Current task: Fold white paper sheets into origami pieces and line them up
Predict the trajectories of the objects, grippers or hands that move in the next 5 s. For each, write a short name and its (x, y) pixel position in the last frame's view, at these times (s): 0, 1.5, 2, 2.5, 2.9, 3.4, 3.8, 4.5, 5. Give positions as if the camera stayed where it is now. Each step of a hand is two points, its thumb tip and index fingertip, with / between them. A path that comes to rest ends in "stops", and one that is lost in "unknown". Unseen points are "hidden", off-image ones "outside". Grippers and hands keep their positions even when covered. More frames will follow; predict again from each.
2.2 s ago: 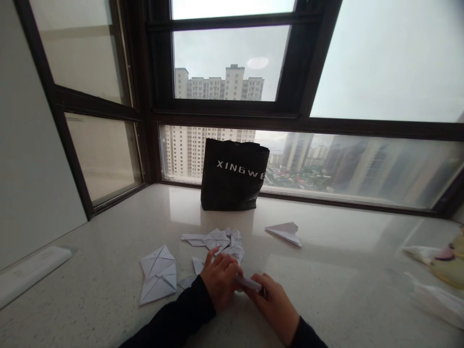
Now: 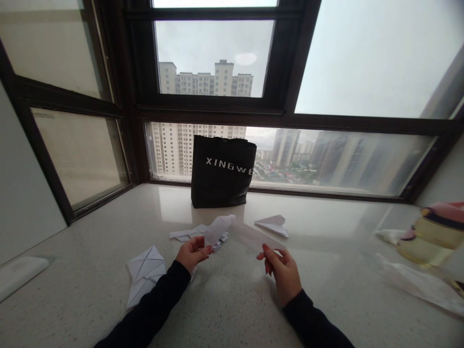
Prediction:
long white paper boat: (254, 239) (236, 251) (236, 251) (229, 257) (231, 258) (231, 264) (235, 269) (237, 275) (234, 269)
long white paper boat: (217, 230) (226, 262) (222, 258) hidden hidden hidden hidden hidden hidden
left hand: (213, 248)/(208, 241) (215, 257)/(210, 229) (214, 258)/(197, 242) (220, 267)/(212, 244) (224, 257)/(221, 244) (228, 263)/(222, 254) (231, 276)/(234, 262) (231, 276)/(228, 273) (157, 261)/(145, 252)
right hand: (265, 247)/(267, 251) (253, 258)/(249, 258) (250, 260)/(246, 252) (244, 267)/(240, 265) (244, 264)/(244, 267) (243, 267)/(243, 253) (248, 270)/(246, 269) (244, 273)/(243, 278) (245, 269)/(244, 276)

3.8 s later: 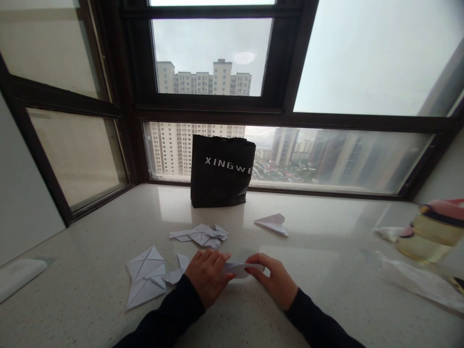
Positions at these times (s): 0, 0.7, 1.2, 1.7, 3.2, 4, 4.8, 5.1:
long white paper boat: (182, 235) (182, 235) (182, 235) (182, 235) (182, 235) (181, 235) (241, 254) (237, 259)
white folded paper square: (145, 263) (145, 263) (149, 261) (149, 258) (166, 236) hidden (163, 249) (163, 249)
left hand: (231, 275)/(234, 261) (231, 275)/(228, 273) (157, 262)/(145, 252) (156, 260)/(143, 253) (166, 225)/(161, 232) (182, 238)/(177, 234) (221, 264)/(231, 252) (212, 266)/(226, 259)
right hand: (248, 269)/(246, 268) (245, 273)/(243, 278) (245, 269)/(244, 275) (245, 270)/(245, 276) (245, 268)/(246, 275) (245, 268)/(245, 274) (243, 273)/(240, 277) (245, 270)/(243, 273)

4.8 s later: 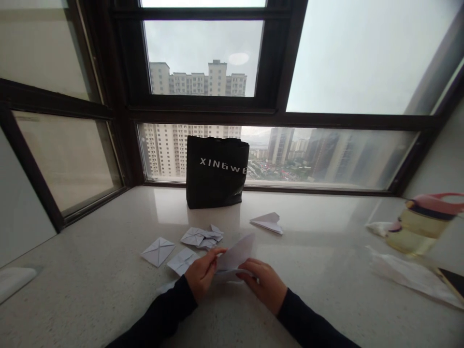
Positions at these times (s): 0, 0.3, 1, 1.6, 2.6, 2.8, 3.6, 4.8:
long white paper boat: (232, 276) (231, 265) (231, 266) (240, 259) hidden hidden (269, 234) (269, 234)
white folded paper square: (183, 261) (183, 261) (183, 261) (183, 261) (183, 261) (183, 261) (175, 257) (233, 265)
left hand: (216, 264)/(227, 252) (208, 266)/(222, 259) (221, 268)/(222, 267) (217, 264)/(221, 252) (217, 272)/(224, 261) (218, 271)/(224, 262) (206, 261)/(212, 249) (182, 245)/(179, 231)
right hand: (238, 273)/(236, 276) (241, 269)/(239, 272) (241, 267)/(241, 270) (253, 255)/(257, 259) unknown

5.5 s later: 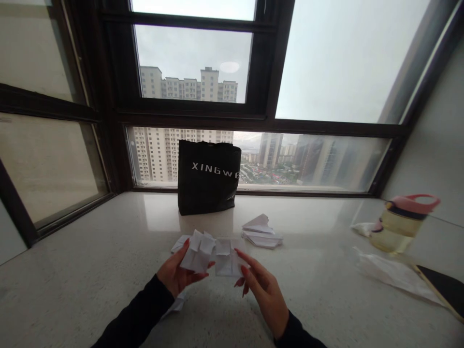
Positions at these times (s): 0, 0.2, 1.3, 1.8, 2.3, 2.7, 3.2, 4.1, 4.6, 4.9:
white folded paper square: (197, 253) (206, 267) hidden hidden hidden hidden hidden hidden hidden hidden
white folded paper square: (228, 257) (228, 253) (231, 278) (226, 289) (227, 285) (226, 282) (228, 279) (238, 279) (272, 259) (272, 260)
white folded paper square: (180, 245) (180, 245) (180, 245) (187, 244) (189, 243) hidden hidden hidden hidden hidden
left hand: (188, 239)/(198, 241) (200, 253)/(213, 260) (205, 270)/(208, 258) (175, 271)/(190, 256) (182, 244)/(178, 228) (214, 270)/(219, 264) (223, 281)/(215, 258) (215, 285)/(220, 263) (216, 296)/(230, 297) (185, 269)/(185, 266)
right hand: (243, 269)/(237, 252) (237, 283)/(236, 253) (237, 274)/(241, 283) (232, 280)/(239, 290) (234, 276)/(241, 287) (236, 276)/(242, 286) (235, 277)/(237, 280) (246, 270)/(258, 280) (277, 255)/(281, 257) (277, 257)/(282, 254)

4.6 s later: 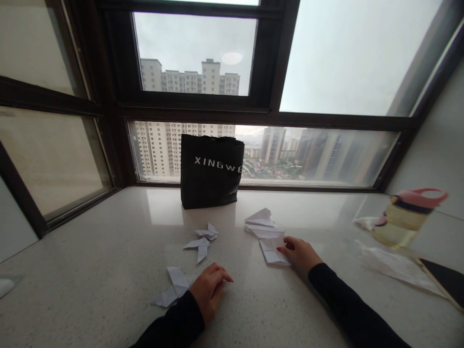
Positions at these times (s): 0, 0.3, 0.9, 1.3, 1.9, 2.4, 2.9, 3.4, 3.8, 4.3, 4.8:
white origami butterfly: (173, 288) (173, 288) (211, 279) (225, 284) (224, 286) (225, 285) (225, 286) (224, 286) (225, 286) (235, 264) (226, 277)
white origami butterfly: (199, 247) (199, 247) (199, 247) (197, 245) (197, 247) (197, 247) (197, 247) (197, 247) (197, 247) (219, 283) (215, 281)
left hand: (219, 285)/(233, 287) (189, 260)/(189, 258) (215, 278)/(208, 272) (205, 265)/(207, 248) (206, 267)/(207, 251) (206, 267)/(207, 251) (206, 267)/(206, 251) (205, 267)/(207, 250) (205, 267)/(206, 251) (218, 272)/(219, 260) (220, 284)/(215, 266)
right hand: (279, 248)/(283, 250) (279, 250)/(284, 247) (227, 287)/(227, 273) (232, 291)/(235, 294) (232, 295)/(234, 296) (232, 294)/(235, 297) (232, 296)/(235, 297) (232, 294)/(234, 297) (231, 294)/(235, 297) (238, 269)/(239, 277) (232, 281)/(230, 261)

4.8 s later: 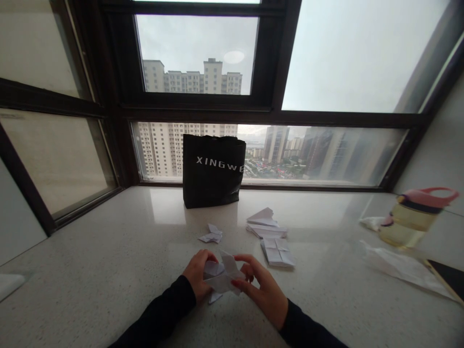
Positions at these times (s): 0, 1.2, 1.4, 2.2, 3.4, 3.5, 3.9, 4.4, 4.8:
white origami butterfly: (227, 276) (230, 273) (232, 273) (235, 259) (234, 276) (234, 272) (234, 271) (251, 280) (292, 288)
white origami butterfly: (212, 234) (212, 234) (212, 234) (217, 248) hidden hidden hidden hidden hidden
left hand: (222, 283)/(217, 265) (229, 280)/(233, 274) (230, 282)/(236, 278) (217, 268)/(220, 257) (220, 287)/(236, 252) (223, 279)/(228, 245) (232, 280)/(233, 271) (235, 293)/(234, 267) (229, 299)/(240, 286)
right hand: (234, 279)/(231, 260) (238, 284)/(236, 250) (236, 283)/(236, 266) (239, 266)/(244, 274) (234, 285)/(233, 273) (234, 278)/(237, 281) (234, 282)/(235, 278) (257, 291)/(259, 290) (298, 295)/(298, 270)

